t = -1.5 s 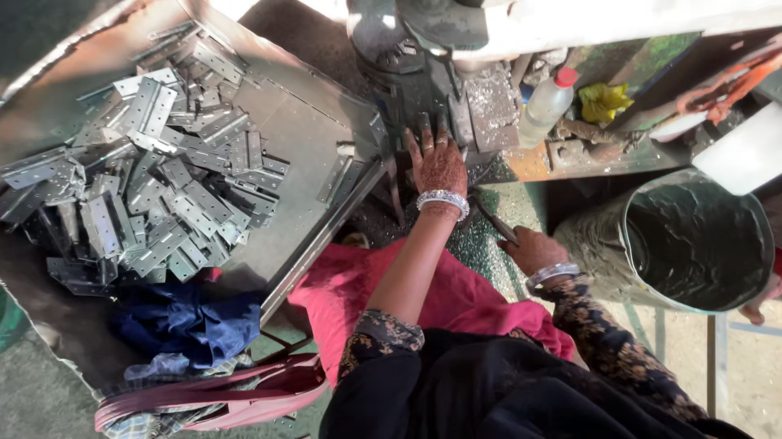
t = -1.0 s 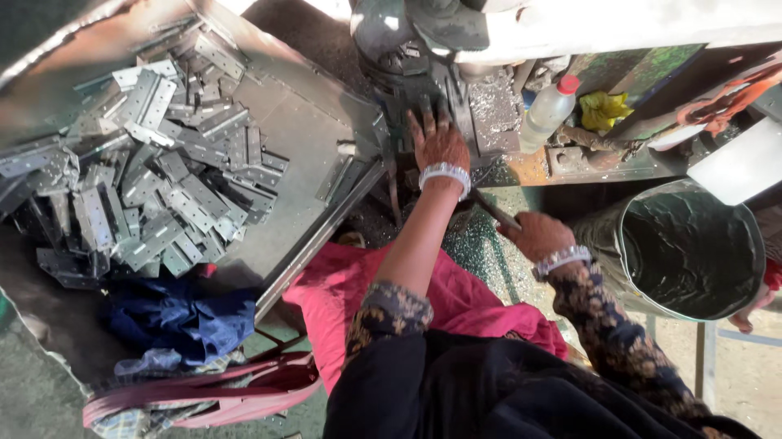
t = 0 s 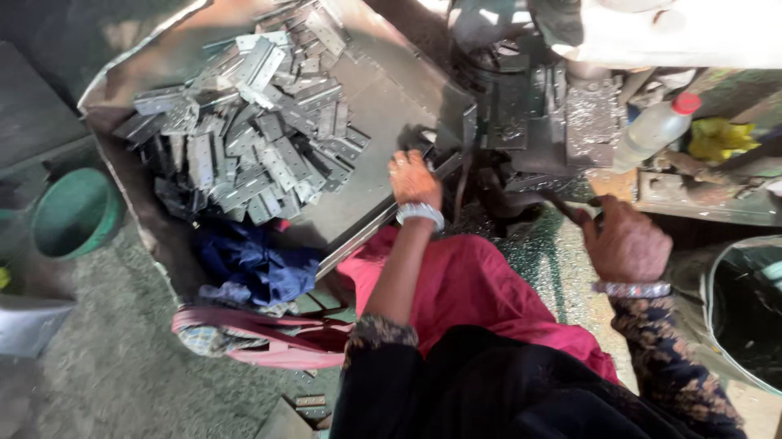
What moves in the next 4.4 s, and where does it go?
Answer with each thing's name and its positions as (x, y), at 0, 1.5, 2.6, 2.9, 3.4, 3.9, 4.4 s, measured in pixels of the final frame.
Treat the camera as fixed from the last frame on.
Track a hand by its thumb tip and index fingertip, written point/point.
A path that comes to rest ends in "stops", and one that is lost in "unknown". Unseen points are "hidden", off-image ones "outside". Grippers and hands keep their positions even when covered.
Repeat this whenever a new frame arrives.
dark metal press lever: (562, 206) (554, 254) (548, 250) (539, 264) (574, 272) (553, 238) (548, 251)
steel hinge: (418, 156) (525, 143) (528, 121) (526, 122) (564, 163) (521, 156) (522, 146)
left hand: (424, 170)/(414, 156) (537, 180)/(530, 159) (524, 164)/(521, 149) (524, 157)/(523, 146) (569, 195)/(565, 184) (535, 186)/(531, 165) (528, 179)/(526, 168)
right hand: (577, 220)/(603, 213) (548, 277)/(567, 280) (546, 268)/(564, 279) (532, 282)/(549, 288) (586, 255)/(609, 244) (551, 246)/(577, 236) (545, 276)/(565, 286)

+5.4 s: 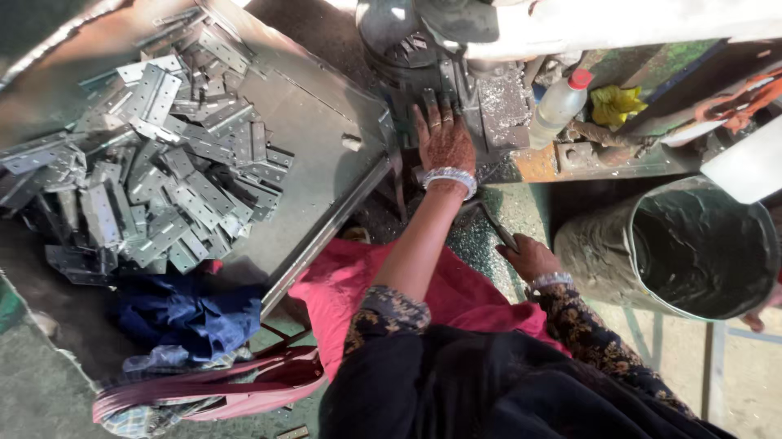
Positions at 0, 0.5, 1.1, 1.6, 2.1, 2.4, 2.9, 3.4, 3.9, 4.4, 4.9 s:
dark metal press lever: (496, 227) (454, 196) (418, 182) (406, 173) (395, 218) (397, 224) (415, 237) (421, 223) (422, 228) (404, 219) (406, 212)
steel hinge: (455, 88) (411, 88) hidden hidden hidden hidden hidden hidden hidden hidden hidden
steel hinge: hidden hidden hidden (244, 139) (301, 187) (359, 170) (364, 155) (371, 137) (372, 122) (370, 176) (372, 161)
left hand: (465, 127)/(456, 99) (364, 178)/(352, 161) (281, 149)/(261, 150) (252, 152)/(235, 141) (297, 190)/(291, 177) (382, 183)/(373, 162) (381, 174)/(377, 164) (382, 166)/(380, 157) (379, 149)/(380, 140) (380, 192)/(382, 183) (387, 180)/(383, 167)
right hand: (493, 245)/(512, 248) (477, 203)/(494, 201) (445, 177)/(457, 176) (426, 171)/(440, 175) (406, 231)/(419, 228) (395, 241)/(412, 227) (411, 251)/(430, 252) (422, 243)/(439, 248) (423, 241)/(441, 242) (410, 214)/(427, 203) (402, 224)/(425, 208)

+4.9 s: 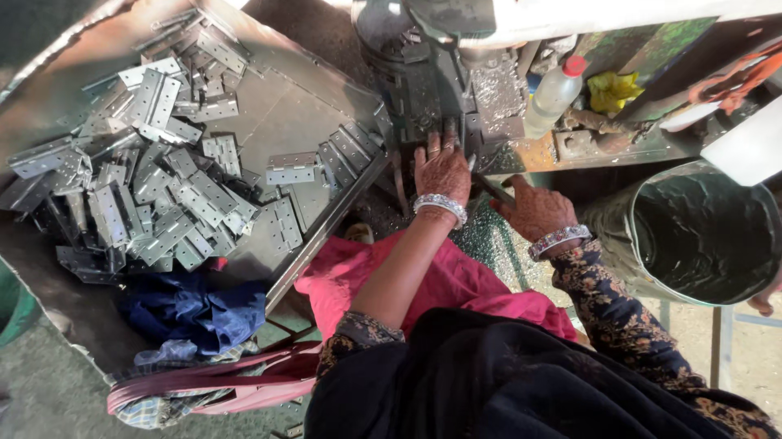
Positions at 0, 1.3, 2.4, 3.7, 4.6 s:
dark metal press lever: (492, 189) (504, 214) (496, 190) (498, 196) (501, 204)
steel hinge: (450, 129) (458, 82) (453, 70) (453, 70) hidden
steel hinge: (292, 168) (292, 168) (308, 166) (464, 119) (461, 89)
left hand: (466, 153)/(457, 139) (467, 120)/(462, 100) (313, 176)/(283, 129) (477, 146)/(474, 125) (468, 115)/(463, 99)
right hand: (491, 203)/(514, 184) (506, 232)/(524, 234) (511, 188)/(526, 182) (495, 208)/(517, 197) (501, 211)/(517, 217)

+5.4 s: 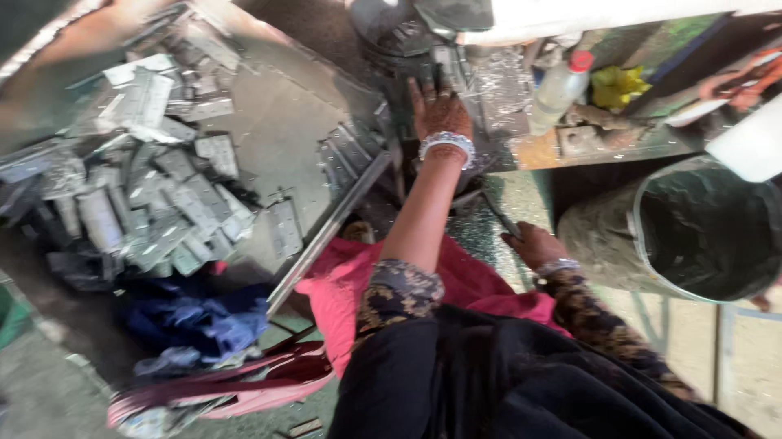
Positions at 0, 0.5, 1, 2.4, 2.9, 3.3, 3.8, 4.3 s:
dark metal press lever: (501, 217) (500, 192) (498, 187) (505, 193) (509, 185) (500, 179) (498, 185) (498, 187)
steel hinge: (450, 71) (481, 107) (457, 108) (459, 66) stops
steel hinge: (335, 162) (335, 162) (335, 162) (335, 162) (335, 162) (335, 162) (322, 170) (296, 202)
left hand: (461, 109)/(451, 91) (483, 135)/(490, 114) (474, 139)/(457, 116) (467, 106)/(457, 91) (340, 169)/(328, 157) (329, 167)/(313, 155) (331, 176)/(302, 167) (325, 208)/(301, 195)
right hand: (500, 233)/(517, 235) (496, 210)/(515, 195) (493, 204)/(518, 193) (513, 217)/(532, 217) (528, 184)/(542, 181) (520, 178)/(536, 177) (516, 185)/(531, 180) (514, 188)/(531, 189)

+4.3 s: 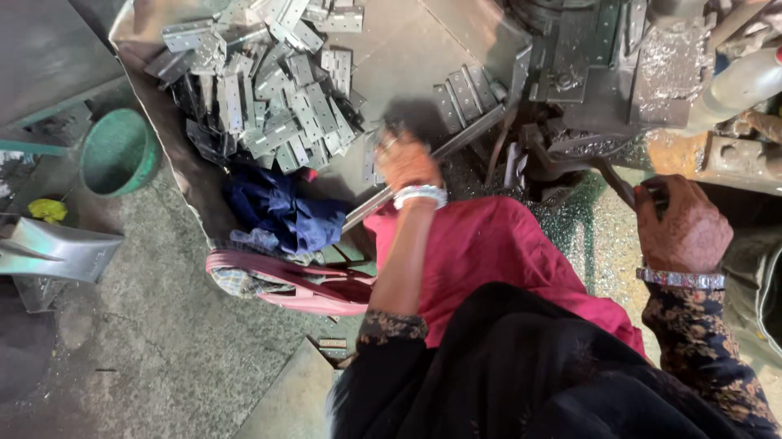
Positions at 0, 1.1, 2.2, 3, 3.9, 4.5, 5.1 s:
dark metal press lever: (616, 183) (595, 200) (596, 211) (593, 197) (595, 208) (588, 221) (597, 210)
steel hinge: (376, 159) (393, 147) stops
steel hinge: (397, 137) (576, 115) (592, 69) (580, 102) (590, 84) (592, 76) (601, 48)
left hand: (417, 154)/(399, 134) (581, 156)/(563, 141) (582, 110)/(580, 91) (583, 143)/(575, 111) (592, 119)/(580, 103) (580, 114)/(583, 95) (590, 86)/(583, 66)
right hand: (636, 189)/(655, 197) (583, 215)/(613, 205) (589, 235)/(608, 244) (596, 214)/(620, 209) (584, 229)/(608, 230) (583, 235)/(603, 244) (595, 231)/(616, 236)

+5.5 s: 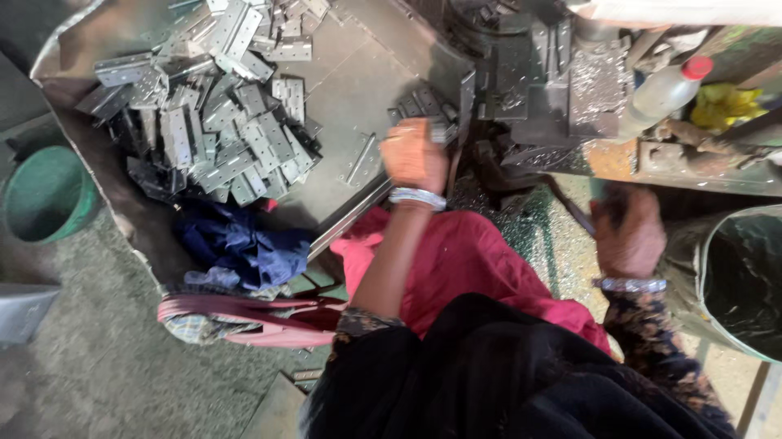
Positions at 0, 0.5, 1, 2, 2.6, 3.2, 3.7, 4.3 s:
dark metal press lever: (568, 204) (565, 200) (559, 202) (552, 219) (553, 211) (554, 223) (565, 209) (556, 207)
steel hinge: (362, 159) (356, 151) (531, 103) (529, 103) (539, 80) (539, 69) (567, 91) (540, 96)
left hand: (431, 147)/(421, 135) (370, 166)/(345, 141) (539, 123)/(532, 92) (535, 132)/(531, 115) (534, 123)/(528, 108) (537, 112)/(530, 92) (564, 112)/(563, 107) (543, 136)/(535, 121)
right hand: (594, 203)/(615, 193) (593, 189)/(610, 189) (574, 205)/(599, 190) (552, 237)/(572, 242) (553, 232)/(572, 239) (546, 237)/(566, 241) (565, 202)/(587, 193) (550, 227)/(572, 229)

